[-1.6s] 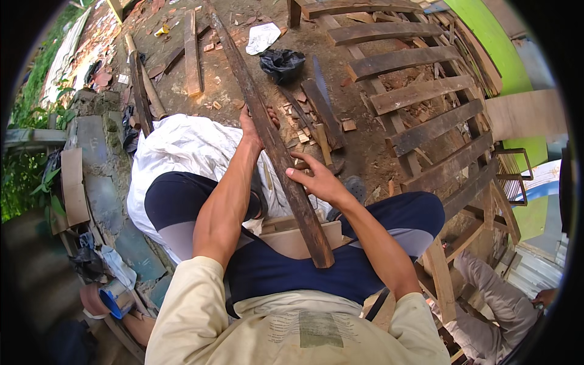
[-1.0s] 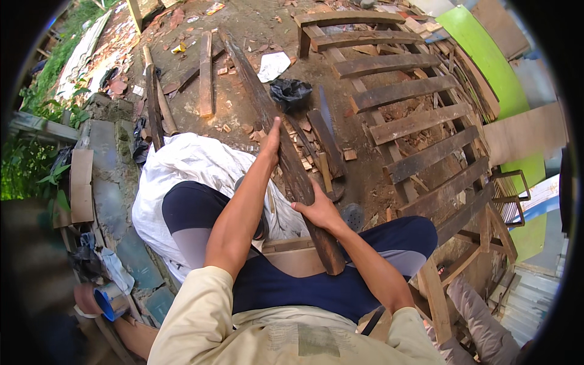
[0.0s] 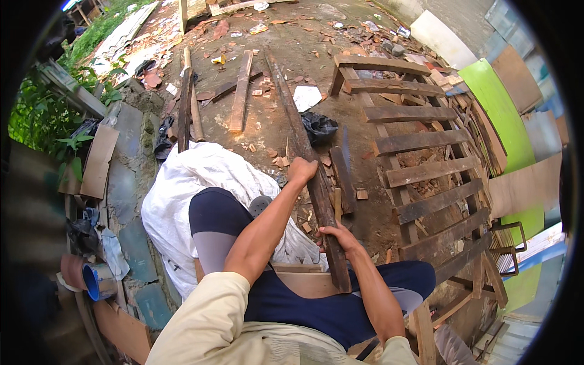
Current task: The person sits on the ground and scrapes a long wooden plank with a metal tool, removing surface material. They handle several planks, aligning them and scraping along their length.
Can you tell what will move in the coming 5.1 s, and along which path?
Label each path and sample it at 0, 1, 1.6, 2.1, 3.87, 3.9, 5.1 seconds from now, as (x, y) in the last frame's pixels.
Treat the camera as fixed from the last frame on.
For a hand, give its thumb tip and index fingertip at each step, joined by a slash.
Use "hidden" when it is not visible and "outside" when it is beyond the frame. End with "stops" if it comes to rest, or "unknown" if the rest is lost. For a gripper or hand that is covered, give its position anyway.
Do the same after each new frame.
long dark weathered plank: (303, 148) (307, 153) (311, 142) (299, 142) (316, 102) (325, 100) (423, 186)
left hand: (317, 161)/(304, 167) (319, 157)/(308, 166) (322, 159)/(307, 160) (314, 148)/(321, 161) (317, 175)/(299, 159) (323, 174)/(304, 156) (330, 215)/(340, 184)
right hand: (321, 228)/(322, 223) (310, 236)/(331, 224) (336, 218)/(311, 216) (317, 228)/(312, 225) (306, 106)/(306, 115) (314, 102)/(314, 111) (410, 181)/(412, 195)

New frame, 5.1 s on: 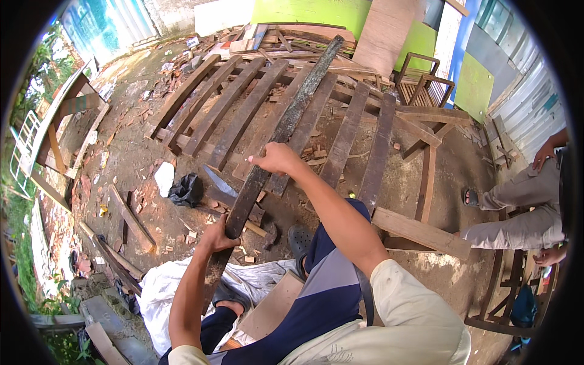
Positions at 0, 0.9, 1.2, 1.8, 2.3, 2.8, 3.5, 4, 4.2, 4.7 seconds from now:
long dark weathered plank: (274, 146) (268, 151) (264, 143) (260, 135) (256, 141) (259, 121) (253, 124) (254, 136) (253, 142) (253, 159)
left hand: (239, 242)/(225, 214) (244, 219)/(228, 209) (233, 216)/(225, 212) (226, 204)/(217, 202) (243, 188)/(221, 188) (230, 186)/(209, 191) (222, 204)/(211, 199) (216, 236)/(202, 225) (218, 241)/(203, 229) (199, 244)/(183, 227)
right hand: (249, 162)/(271, 163) (281, 141)/(296, 149) (273, 143)/(288, 146) (262, 149)/(279, 147) (261, 153)/(276, 146) (266, 150)/(281, 144) (237, 147)/(252, 155) (224, 165)/(255, 152) (229, 162)/(246, 166) (233, 164)/(233, 173)

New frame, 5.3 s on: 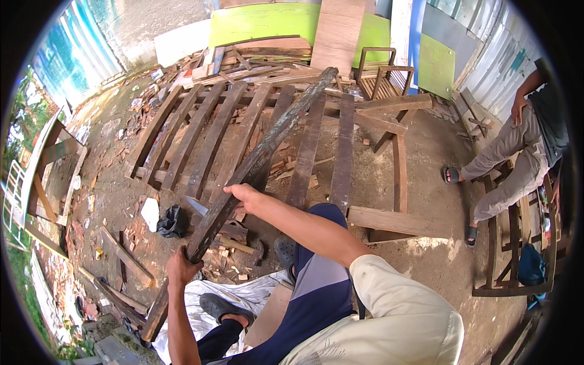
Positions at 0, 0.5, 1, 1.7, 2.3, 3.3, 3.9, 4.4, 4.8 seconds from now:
long dark weathered plank: (243, 178) (253, 179) (253, 181) (261, 220) (276, 230) (168, 225) (178, 243) (183, 240) (178, 238)
left hand: (201, 263)/(186, 249) (215, 265)/(198, 255) (200, 243)/(201, 247) (231, 226)/(222, 241) (226, 228)/(232, 245) (153, 287)/(150, 286) (147, 243)/(157, 244) (169, 238)/(181, 247) (167, 240)/(175, 246)
right hand: (224, 188)/(226, 193) (235, 191)/(242, 197) (232, 170)/(233, 182) (234, 206)/(241, 192) (250, 208)/(262, 222) (127, 242)/(141, 233) (169, 298)/(190, 296) (189, 293)/(196, 262) (191, 297)/(206, 278)

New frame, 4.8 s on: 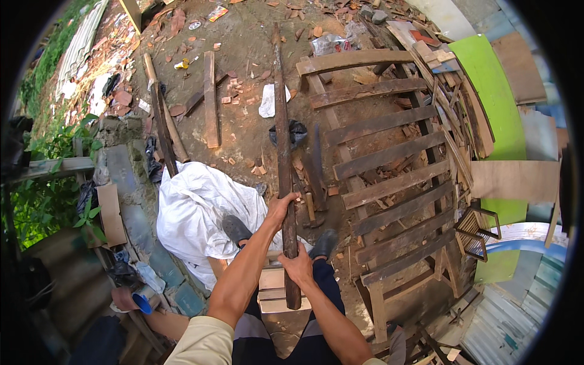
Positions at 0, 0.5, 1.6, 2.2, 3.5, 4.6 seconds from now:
long dark weathered plank: (284, 155) (265, 132) (263, 93) stops
shorter dark brown wooden beam: (162, 128) (162, 128) (162, 128) (162, 128) (163, 139) (121, 121)
left hand: (297, 193)/(294, 196) (280, 167)/(268, 170) (272, 247)/(277, 255) (234, 233)/(243, 244) (183, 171)/(177, 179) (150, 159)/(163, 163)
right hand: (279, 255)/(293, 243) (273, 219)/(291, 206) (284, 226)/(285, 229) (251, 225)/(254, 229) (241, 156)/(247, 161) (183, 151)/(191, 161)

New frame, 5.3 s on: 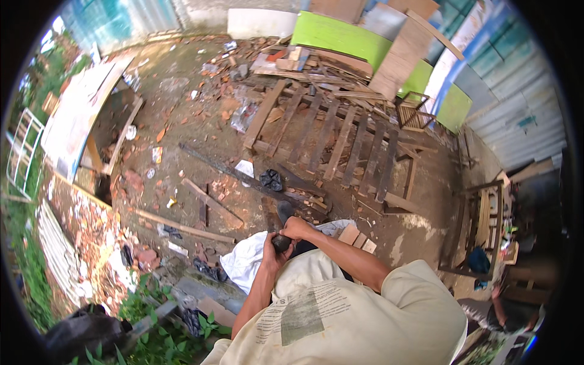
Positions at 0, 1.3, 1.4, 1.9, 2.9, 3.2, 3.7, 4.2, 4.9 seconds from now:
shorter dark brown wooden beam: (274, 228) (293, 219) (290, 222) (270, 216) (190, 240) (185, 247) stops
left hand: (273, 232)/(285, 233) (294, 209)/(300, 214) (291, 211)/(294, 215) (249, 208)/(262, 211) (198, 254)/(197, 258) (225, 235)/(237, 234) (239, 196)/(246, 194) (222, 179)/(234, 190) (283, 187)/(278, 180)
right hand: (279, 231)/(286, 233) (309, 223)/(307, 211) (307, 219)/(306, 208) (266, 216)/(259, 205) (265, 212)/(266, 202) (270, 211)/(277, 208) (252, 181)/(255, 191) (238, 166)/(247, 179) (287, 184)/(288, 189)

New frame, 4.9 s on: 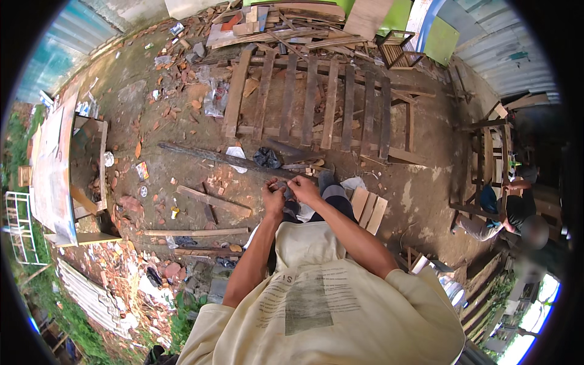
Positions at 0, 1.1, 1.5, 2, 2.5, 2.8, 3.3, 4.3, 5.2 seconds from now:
wide light wooden board: (312, 8) (312, 8) (312, 8) (312, 8) (312, 8) (312, 8) (312, 8) (313, 12) (336, 36)
left hand: (285, 186)/(277, 179) (336, 139)/(329, 140) (333, 94)/(318, 91) (322, 89)/(308, 84) (324, 90)/(309, 89) (324, 88)/(310, 90) (320, 79)/(309, 86) (362, 42)/(356, 49) (355, 38)/(354, 44)
right hand: (288, 181)/(291, 185) (357, 131)/(356, 133) (346, 96)/(346, 88) (335, 88)/(332, 69) (336, 89)/(334, 71) (336, 91)/(335, 73) (338, 70)/(336, 68) (340, 14)/(339, 12) (358, 30)/(354, 27)

